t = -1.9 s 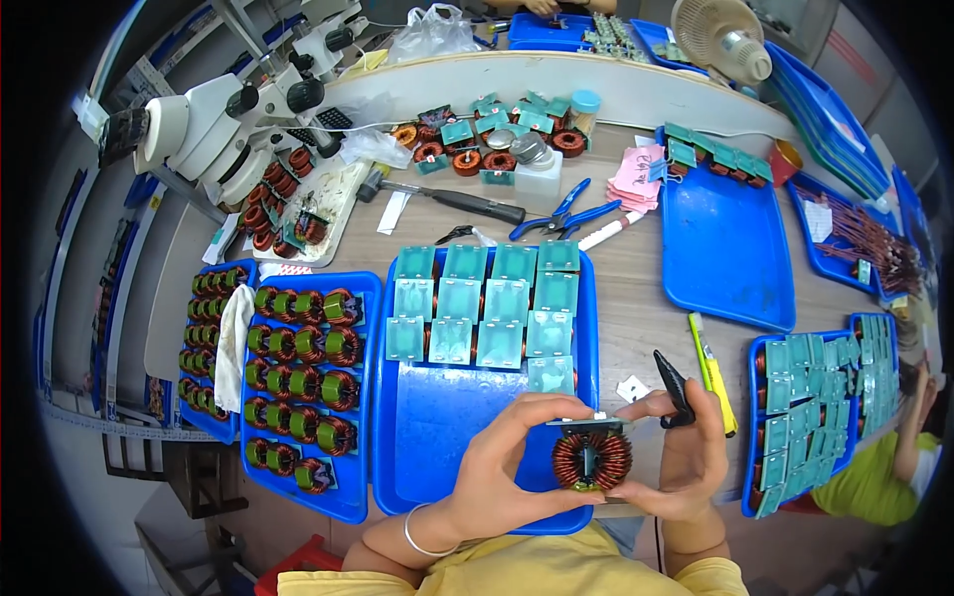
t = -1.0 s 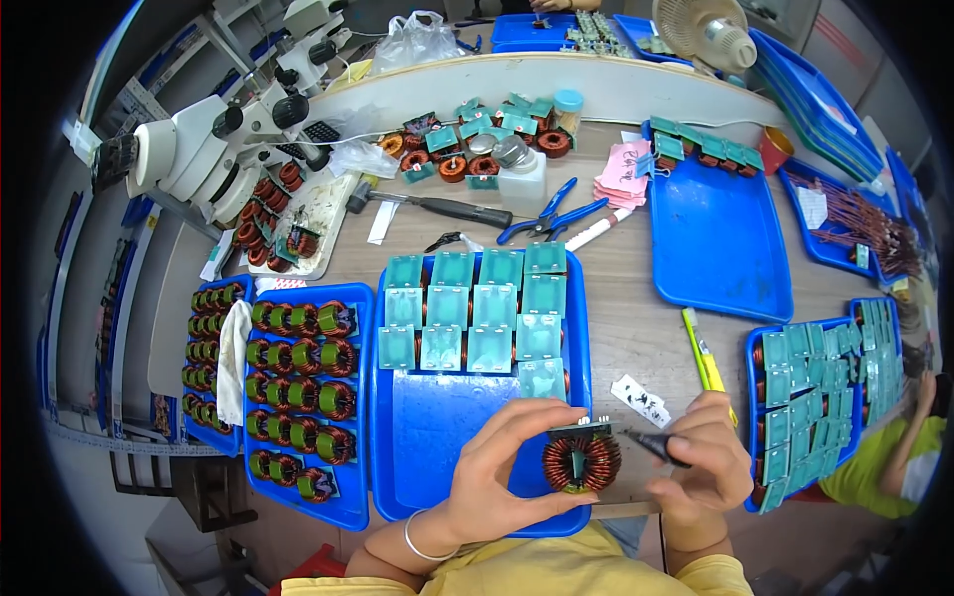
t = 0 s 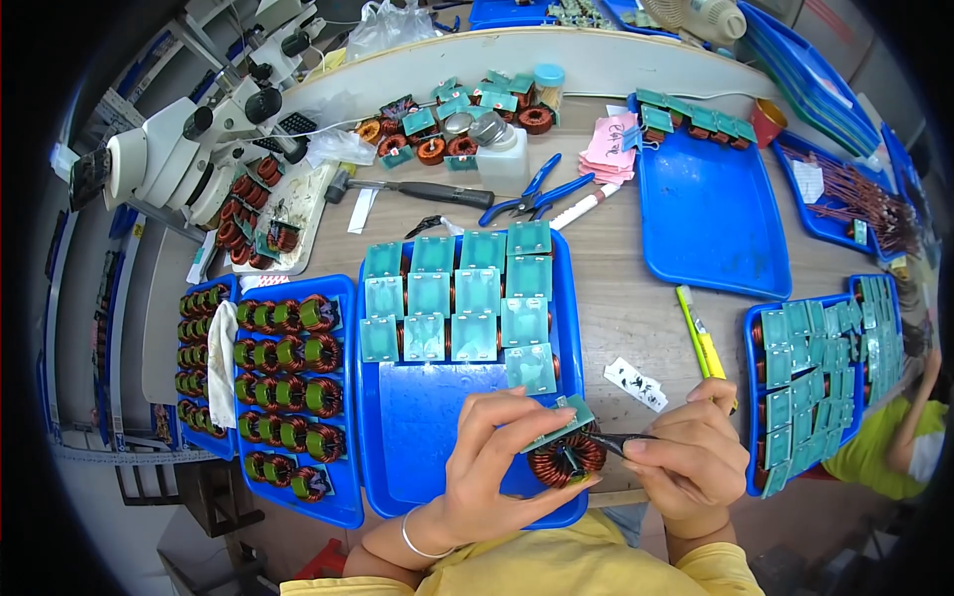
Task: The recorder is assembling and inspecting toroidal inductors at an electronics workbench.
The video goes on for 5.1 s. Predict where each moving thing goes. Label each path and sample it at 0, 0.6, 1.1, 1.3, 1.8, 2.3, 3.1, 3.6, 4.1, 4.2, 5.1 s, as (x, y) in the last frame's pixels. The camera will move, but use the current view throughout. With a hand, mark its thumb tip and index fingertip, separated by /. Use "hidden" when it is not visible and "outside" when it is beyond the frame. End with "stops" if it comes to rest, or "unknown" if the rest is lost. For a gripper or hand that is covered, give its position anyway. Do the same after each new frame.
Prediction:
copper toroidal inductor on green base: (566, 451) (569, 448) (569, 449) (569, 450) (570, 451) (568, 451) (565, 447) (564, 444) (587, 452) (596, 449) (605, 482)
black tweezers: (617, 443) (617, 440) (617, 438) (617, 439) (620, 435) (617, 437) (618, 433) (652, 423) (636, 375) (640, 372) (659, 394)
right hand: (611, 458)/(626, 445) (615, 455)/(627, 443) (617, 451)/(629, 438) (616, 450)/(630, 437) (620, 447)/(633, 434) (618, 450)/(628, 439) (619, 446)/(629, 435) (646, 448)/(662, 422) (586, 490)/(645, 371) (589, 487)/(649, 370) (586, 487)/(683, 410)

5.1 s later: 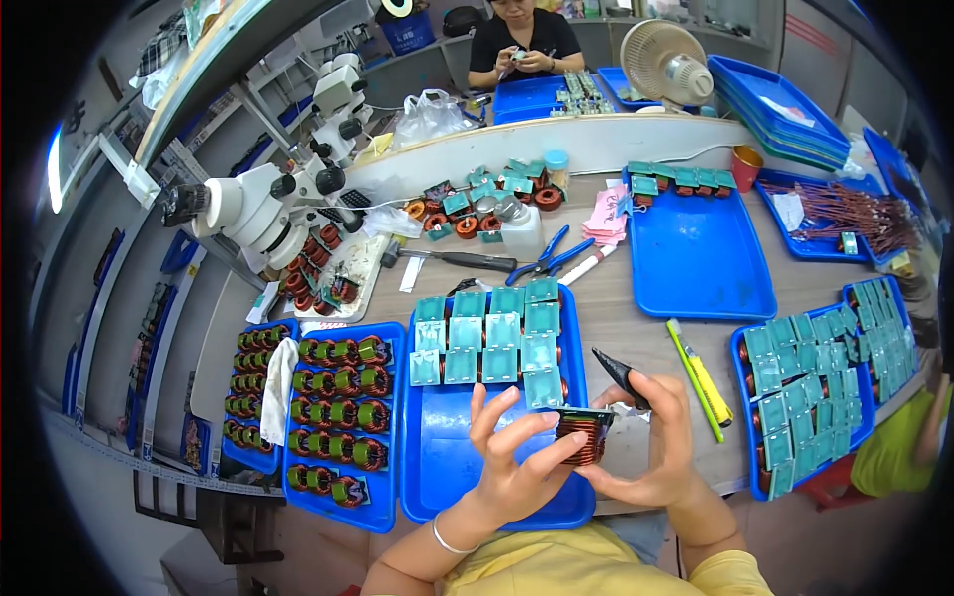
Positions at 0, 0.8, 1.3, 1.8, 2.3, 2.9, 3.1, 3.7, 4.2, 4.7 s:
copper toroidal inductor on green base: (581, 437) (340, 501) (365, 494) stops
black tweezers: (620, 375) (624, 331) (612, 334) (609, 333) (629, 325) (606, 336) (601, 340) (593, 355) (633, 365) (638, 372)
copper toroidal inductor on green base: (425, 368) (425, 368) (425, 368) (425, 368) (425, 368) (423, 371) (429, 366) (502, 402) (574, 424) (572, 422)
left hand: (575, 447)/(581, 438) (361, 524)/(339, 483) (376, 515)/(365, 480) (369, 514)/(367, 479) (353, 511)/(335, 475) (431, 395)/(425, 361) (429, 381)/(424, 350) (499, 393)/(496, 367) (570, 467)/(570, 383) (568, 468)/(565, 389)
right hand: (579, 466)/(630, 374) (617, 388)/(631, 314) (606, 386)/(616, 318) (605, 383)/(615, 317) (623, 367)/(629, 309) (603, 379)/(607, 325) (596, 385)/(600, 328) (572, 438)/(601, 346) (578, 465)/(635, 357) (580, 464)/(635, 363)

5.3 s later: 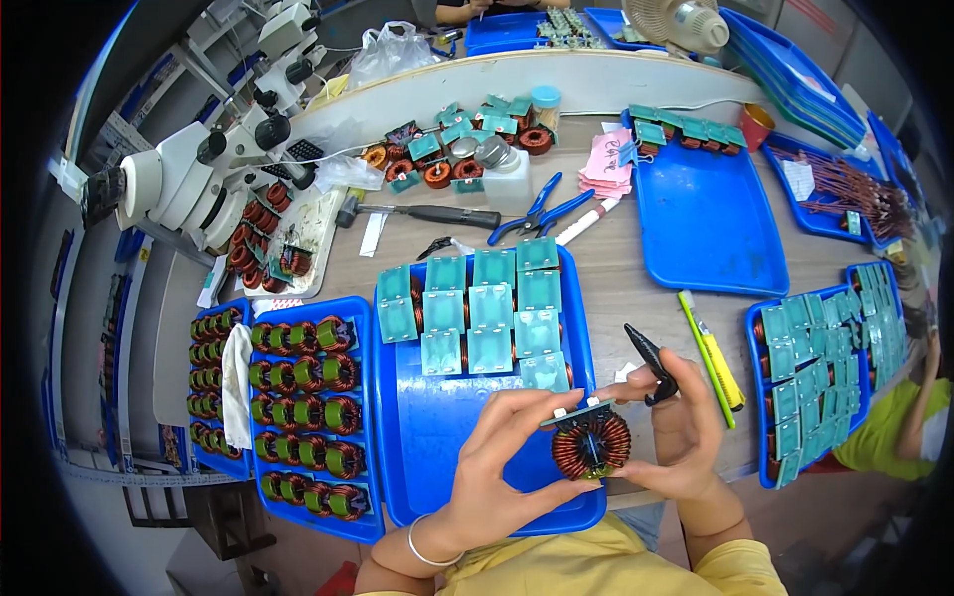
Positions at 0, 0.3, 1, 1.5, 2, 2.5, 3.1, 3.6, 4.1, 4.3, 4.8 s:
black tweezers: (651, 364) (659, 367) (683, 378) (670, 352) (654, 372) (691, 378) (707, 382) (711, 384) (713, 385) (708, 387) (639, 459)
copper toroidal inductor on green base: (590, 441) (588, 436) (587, 447) (544, 443) (581, 447) (589, 451) (595, 457) (605, 454) (612, 459) (612, 460) (592, 451)
left hand: (585, 489)/(569, 394) (579, 466)/(573, 393) (599, 499)/(587, 399) (593, 479)/(556, 385) (598, 488)/(555, 409) (598, 493)/(559, 420) (599, 505)/(572, 390) (600, 501)/(594, 405) (598, 506)/(593, 410) (599, 511)/(592, 410) (599, 491)/(591, 412)
right hand: (602, 481)/(660, 349) (597, 481)/(668, 358) (601, 509)/(686, 368) (632, 453)/(684, 333) (592, 481)/(654, 366) (606, 485)/(701, 367) (607, 500)/(721, 372) (608, 513)/(727, 372) (611, 523)/(729, 376) (612, 525)/(726, 377) (629, 479)/(646, 464)

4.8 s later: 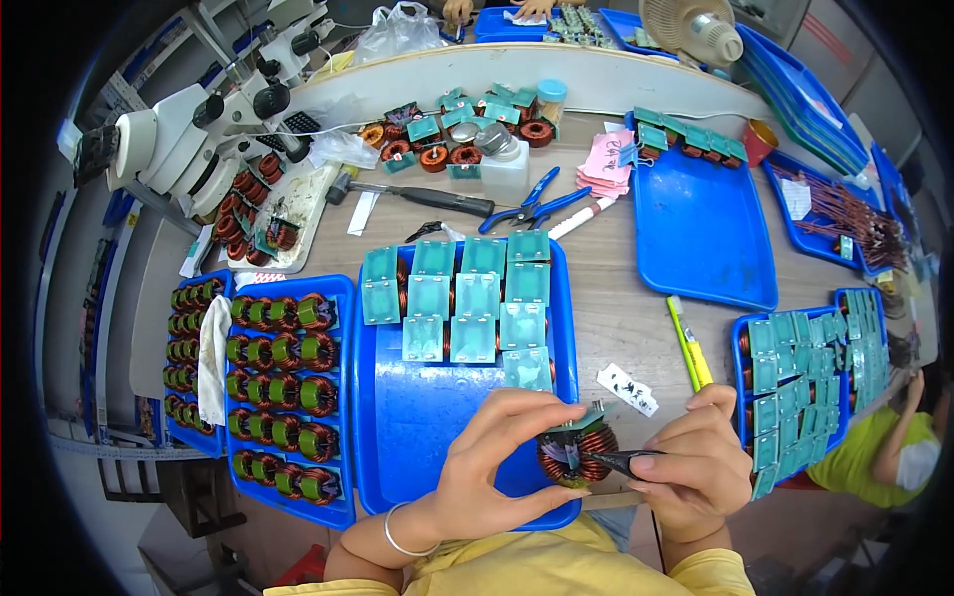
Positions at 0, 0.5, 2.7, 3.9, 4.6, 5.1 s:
black tweezers: (623, 460) (616, 450) (610, 443) (610, 441) (611, 439) (645, 430)
left hand: (579, 490)/(577, 410) (575, 489)/(568, 414) (576, 488)/(572, 413) (579, 486)/(569, 414) (580, 489)/(572, 412) (577, 477)/(568, 393)
right hand: (611, 481)/(630, 466) (606, 468)/(618, 458) (610, 460)/(620, 447) (612, 454)/(622, 444) (613, 452)/(623, 442) (624, 457)/(653, 420)

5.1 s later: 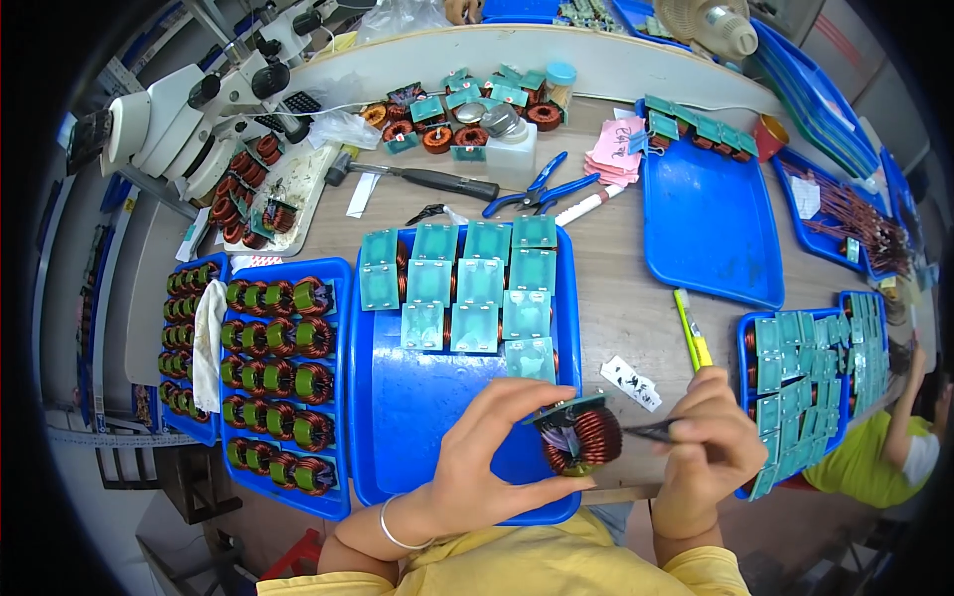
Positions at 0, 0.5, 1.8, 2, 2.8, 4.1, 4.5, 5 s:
black tweezers: (653, 431) (618, 365) (697, 394) (694, 402) (781, 420) (806, 430) (799, 423) (785, 442)
copper toroidal inductor on green base: (578, 435) (575, 444) (600, 442) (600, 443) (639, 467) (652, 488) (646, 489) (638, 492)
left hand: (579, 475)/(574, 389) (576, 498)/(572, 400) (574, 477)/(577, 401) (572, 475)/(578, 399) (606, 496)/(617, 410) (621, 512)/(635, 419) (618, 523)/(624, 428) (620, 534)/(625, 413)
right hand: (630, 457)/(661, 421) (585, 495)/(624, 359) (590, 486)/(701, 399) (585, 490)/(699, 407) (607, 516)/(788, 419) (611, 565)/(824, 430) (608, 563)/(819, 420) (598, 566)/(809, 439)

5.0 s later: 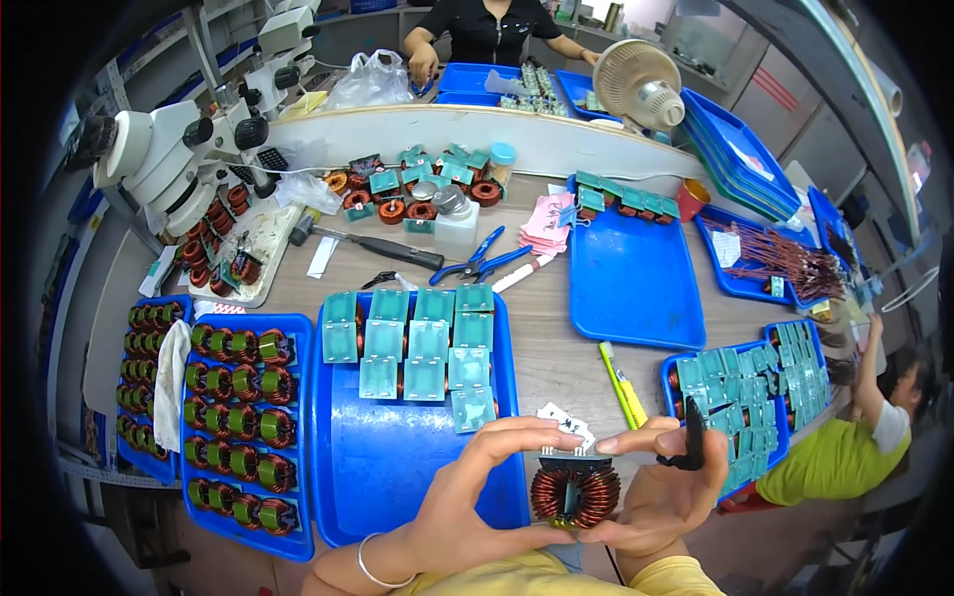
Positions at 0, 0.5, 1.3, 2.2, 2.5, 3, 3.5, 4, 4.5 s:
black tweezers: (693, 435) (688, 433) (693, 443) (609, 479) (597, 472) (594, 463) (595, 467) stops
copper toroidal inductor on green base: (575, 490) (572, 490) (570, 484) (559, 480) (552, 477) stops
left hand: (568, 534)/(556, 428) (568, 539)/(569, 440) (569, 536)/(563, 437) (569, 519)/(553, 440) (569, 516)/(551, 440) (567, 517)/(547, 439) (567, 518)/(551, 440) (565, 510)/(548, 431) (568, 509)/(548, 431)
right hand: (555, 563)/(709, 426) (549, 538)/(695, 439) (602, 520)/(702, 438) (595, 495)/(618, 477) (578, 499)/(611, 477) (582, 486)/(618, 468) (589, 478)/(608, 466) (575, 487)/(604, 475) (578, 485)/(605, 471)

